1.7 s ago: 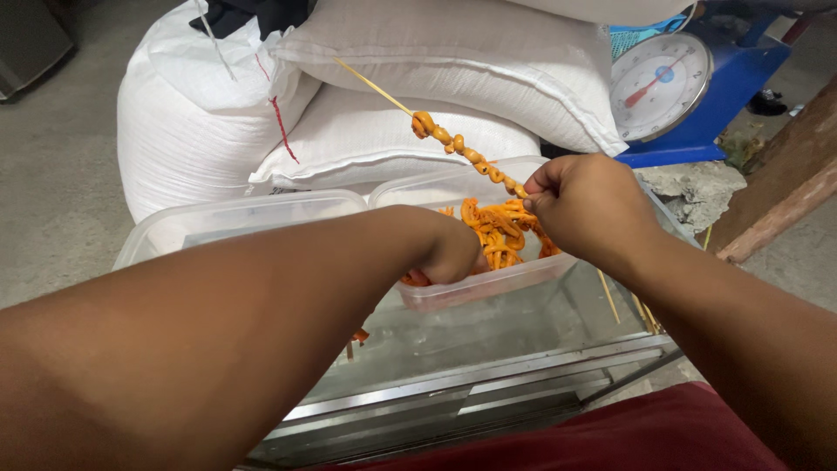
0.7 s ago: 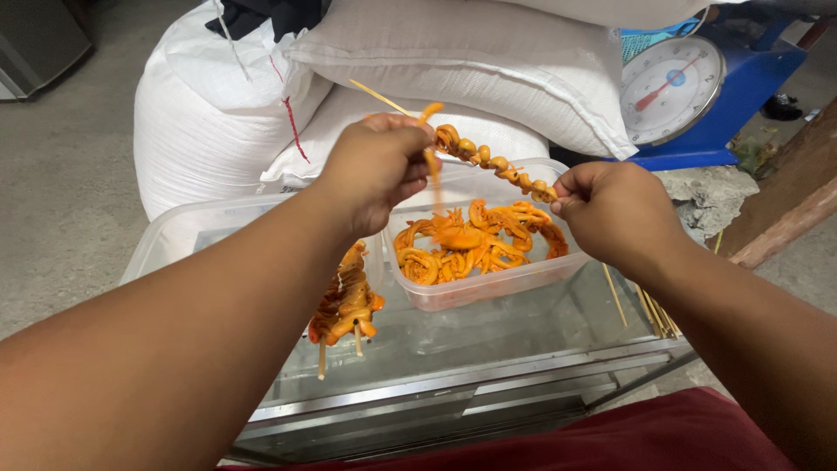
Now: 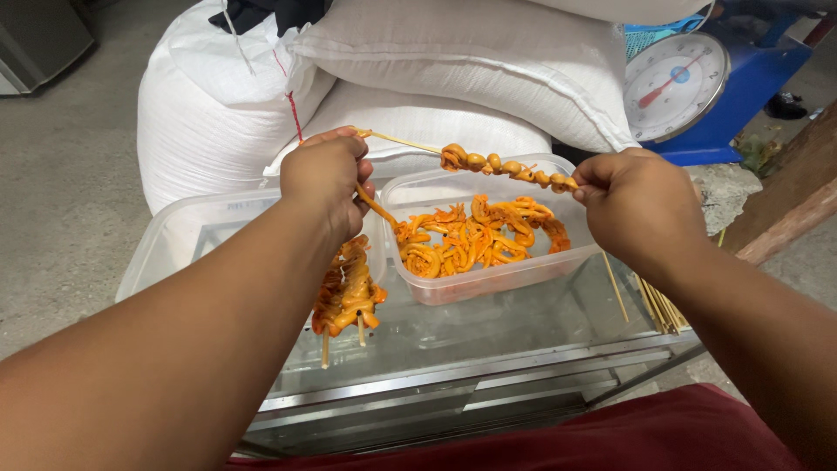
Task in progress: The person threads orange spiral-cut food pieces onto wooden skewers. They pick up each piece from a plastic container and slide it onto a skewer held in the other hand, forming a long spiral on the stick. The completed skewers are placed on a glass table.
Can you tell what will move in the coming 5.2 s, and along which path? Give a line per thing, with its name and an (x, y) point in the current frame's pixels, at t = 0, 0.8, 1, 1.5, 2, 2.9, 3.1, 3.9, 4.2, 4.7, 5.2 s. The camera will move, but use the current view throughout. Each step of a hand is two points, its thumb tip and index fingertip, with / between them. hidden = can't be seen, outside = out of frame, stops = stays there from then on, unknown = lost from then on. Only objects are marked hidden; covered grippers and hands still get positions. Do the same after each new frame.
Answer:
long orange food strip: (370, 201) (372, 201) (372, 202) (369, 206) (369, 207) (390, 203) (375, 195) (373, 188) (375, 182) (392, 177) (378, 182)
left hand: (361, 148)/(355, 132) (361, 156)/(364, 143) (361, 151)/(359, 139) (356, 154)/(354, 147) (353, 147)/(357, 144) (389, 182)/(352, 146) (364, 148)/(361, 139) (348, 130)/(352, 132) (345, 121)/(350, 120) (361, 108)/(367, 107) (367, 142)/(362, 132)
right hand: (578, 192)/(577, 181) (593, 174)/(584, 170) (599, 174)/(593, 166) (606, 167)/(600, 159) (612, 157)/(605, 152) (597, 168)/(592, 156) (594, 180)/(594, 167) (585, 184)/(584, 175) (580, 192)/(579, 185) (568, 201)/(563, 198) (586, 187)/(579, 185)

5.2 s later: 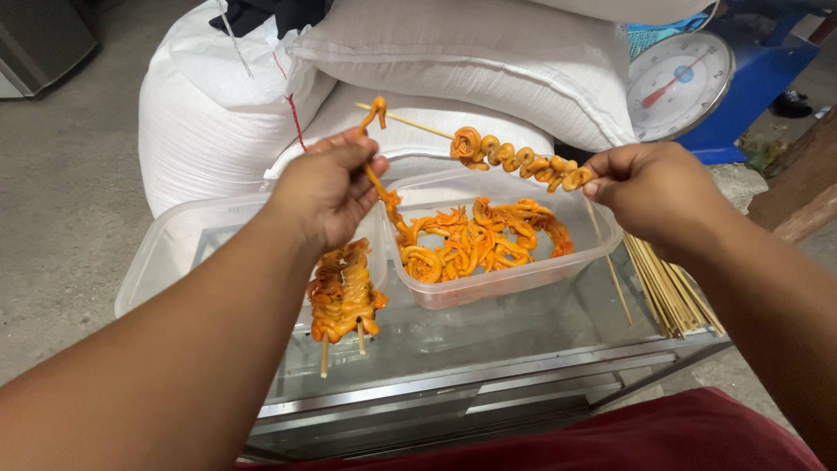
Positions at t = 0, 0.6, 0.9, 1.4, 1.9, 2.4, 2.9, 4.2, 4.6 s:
long orange food strip: (378, 183) (355, 196) (358, 196) (360, 195) (361, 192) (371, 181) (375, 175) (400, 158) (415, 163)
left hand: (367, 144)/(363, 134) (356, 157)/(354, 145) (362, 158)/(360, 145) (366, 155)/(365, 140) (364, 153)/(368, 133) (365, 135)/(304, 74) (367, 129)/(274, 93) (431, 175)/(414, 158) (425, 158)/(405, 151)
right hand: (586, 189)/(579, 186) (597, 176)/(595, 166) (603, 172)/(601, 156) (606, 171)/(604, 154) (608, 169)/(605, 155) (606, 173)/(605, 162) (601, 177)/(597, 176) (597, 191)/(591, 187) (598, 194)/(593, 189)

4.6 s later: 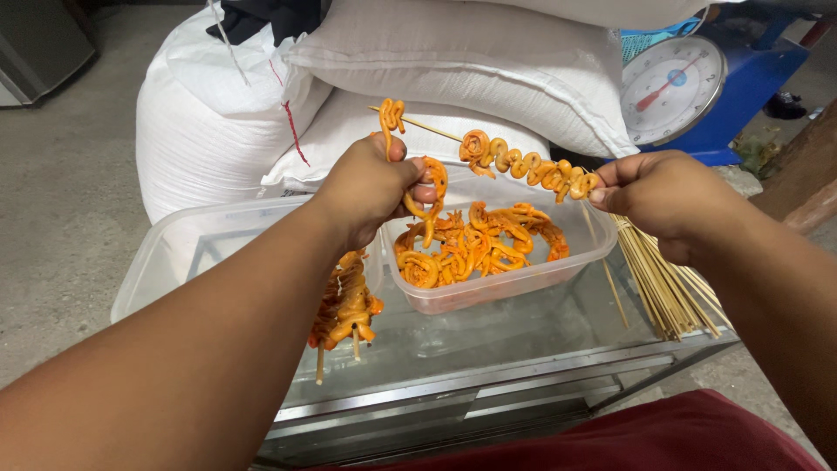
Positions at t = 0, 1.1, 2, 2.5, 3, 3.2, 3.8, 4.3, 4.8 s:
long orange food strip: (412, 167) (418, 156) (405, 162) (395, 161) (397, 163) (399, 167) (391, 158) (401, 162) (398, 159)
left hand: (421, 163)/(402, 156) (433, 164)/(430, 150) (415, 158)/(433, 155) (409, 164)/(427, 168) (413, 179)/(443, 145) (418, 179)/(437, 140) (417, 169)/(434, 153) (425, 186)/(426, 133) (427, 183)/(444, 161)

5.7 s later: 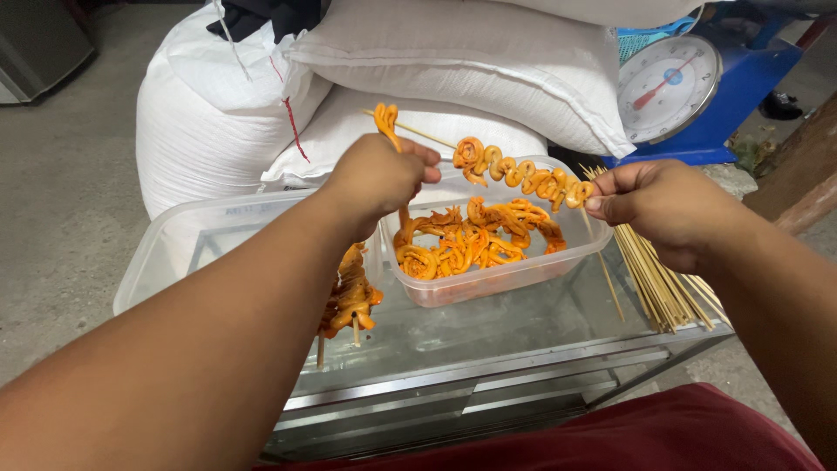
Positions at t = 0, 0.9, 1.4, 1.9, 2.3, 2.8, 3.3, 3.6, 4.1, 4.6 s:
wooden skewer with coiled orange food: (500, 165) (499, 164) (502, 167) (520, 149) (526, 158) (528, 163) (515, 156) (524, 157) (522, 161) (508, 166)
long orange food strip: (396, 157) (395, 155) (397, 178) (387, 158) (382, 173) (385, 182) (390, 180) (389, 174) (392, 168) (403, 153)
left hand: (423, 174)/(439, 167) (416, 189)/(445, 143) (428, 186)/(434, 147) (391, 131)/(402, 139) (383, 152)/(386, 146) (389, 162)/(393, 159) (391, 164)/(393, 154) (387, 162)/(383, 156) (380, 131)/(392, 133) (384, 110)/(398, 119)
right hand: (591, 206)/(585, 202) (591, 207)/(584, 201) (594, 205)/(587, 201) (605, 196)/(598, 191) (623, 178)/(618, 178) (627, 167)/(625, 158) (629, 157)/(623, 141) (630, 163)/(628, 146) (620, 181)/(615, 179) (597, 201)/(591, 204)

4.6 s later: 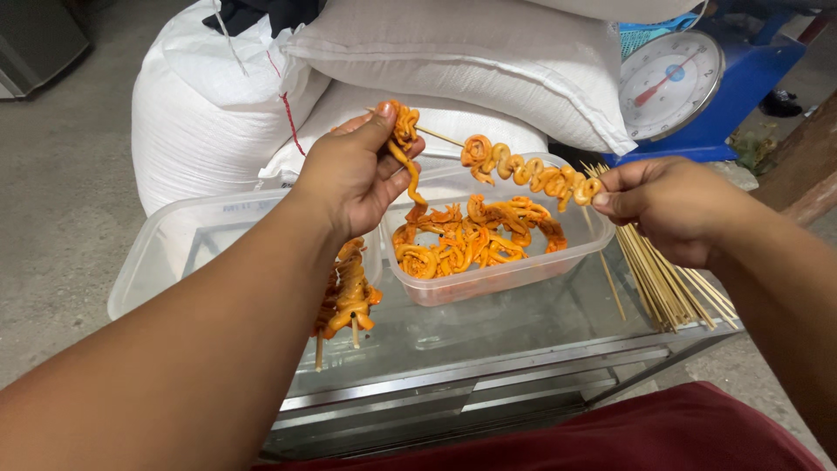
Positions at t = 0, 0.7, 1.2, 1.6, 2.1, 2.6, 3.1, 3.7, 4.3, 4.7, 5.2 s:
wooden skewer with coiled orange food: (509, 164) (529, 149) (530, 153) (529, 157) (535, 153) (533, 152) (530, 161) (530, 162) (526, 161) (521, 166) (509, 170)
long orange food strip: (403, 149) (395, 150) (395, 160) (398, 168) (401, 166) (399, 166) (397, 175) (401, 180) (401, 166) (398, 173) (389, 152)
left hand: (384, 106)/(399, 115) (382, 153)/(382, 140) (385, 160)/(385, 149) (383, 169)/(386, 157) (374, 169)/(364, 115) (374, 171)/(369, 111) (377, 170)/(375, 110) (389, 171)/(351, 95) (393, 146)/(317, 95) (389, 155)/(308, 116) (358, 122)/(312, 132)
right hand: (599, 199)/(592, 202) (628, 169)/(624, 167) (633, 158)/(630, 150) (636, 159)/(639, 142) (650, 149)/(646, 136) (641, 151)/(639, 138) (636, 156)/(639, 140) (635, 161)/(638, 149) (629, 173)/(624, 172) (622, 177)/(614, 170) (602, 196)/(596, 194)

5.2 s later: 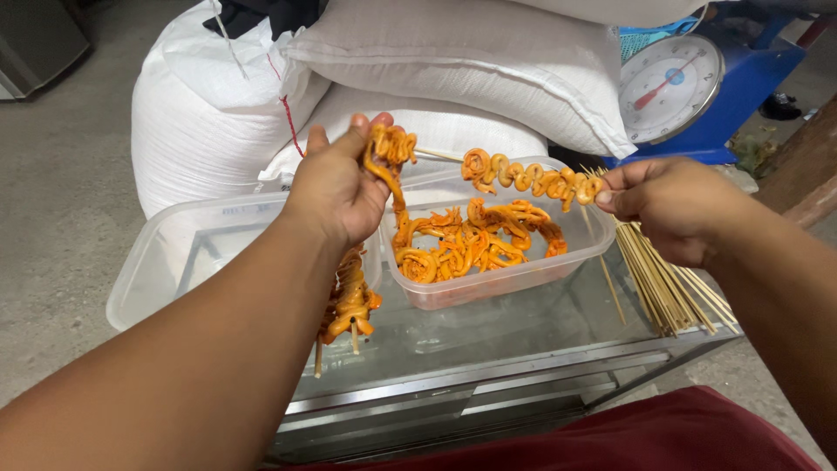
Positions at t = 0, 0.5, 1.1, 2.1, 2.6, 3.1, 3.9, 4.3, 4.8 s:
wooden skewer with coiled orange food: (510, 173) (509, 168) (504, 164) (511, 147) (510, 144) (507, 149) (493, 163) (495, 149) (514, 146)
long orange food strip: (390, 154) (391, 145) (400, 135) (390, 128) (389, 131) (388, 133) (393, 137) (404, 129) (406, 128)
left hand: (359, 125)/(314, 135) (371, 122)/(300, 132) (392, 124)/(327, 107) (360, 119)/(361, 97) (360, 107)/(371, 108) (358, 106)/(374, 111) (369, 100)/(376, 115) (391, 100)/(399, 111) (370, 133)/(368, 121)
right hand: (602, 198)/(597, 197) (603, 199)/(600, 197) (592, 196)/(593, 199) (614, 168)/(602, 178) (611, 165)/(603, 182) (610, 170)/(603, 182) (586, 197)/(580, 205) (594, 187)/(590, 193) (619, 180)/(610, 177)

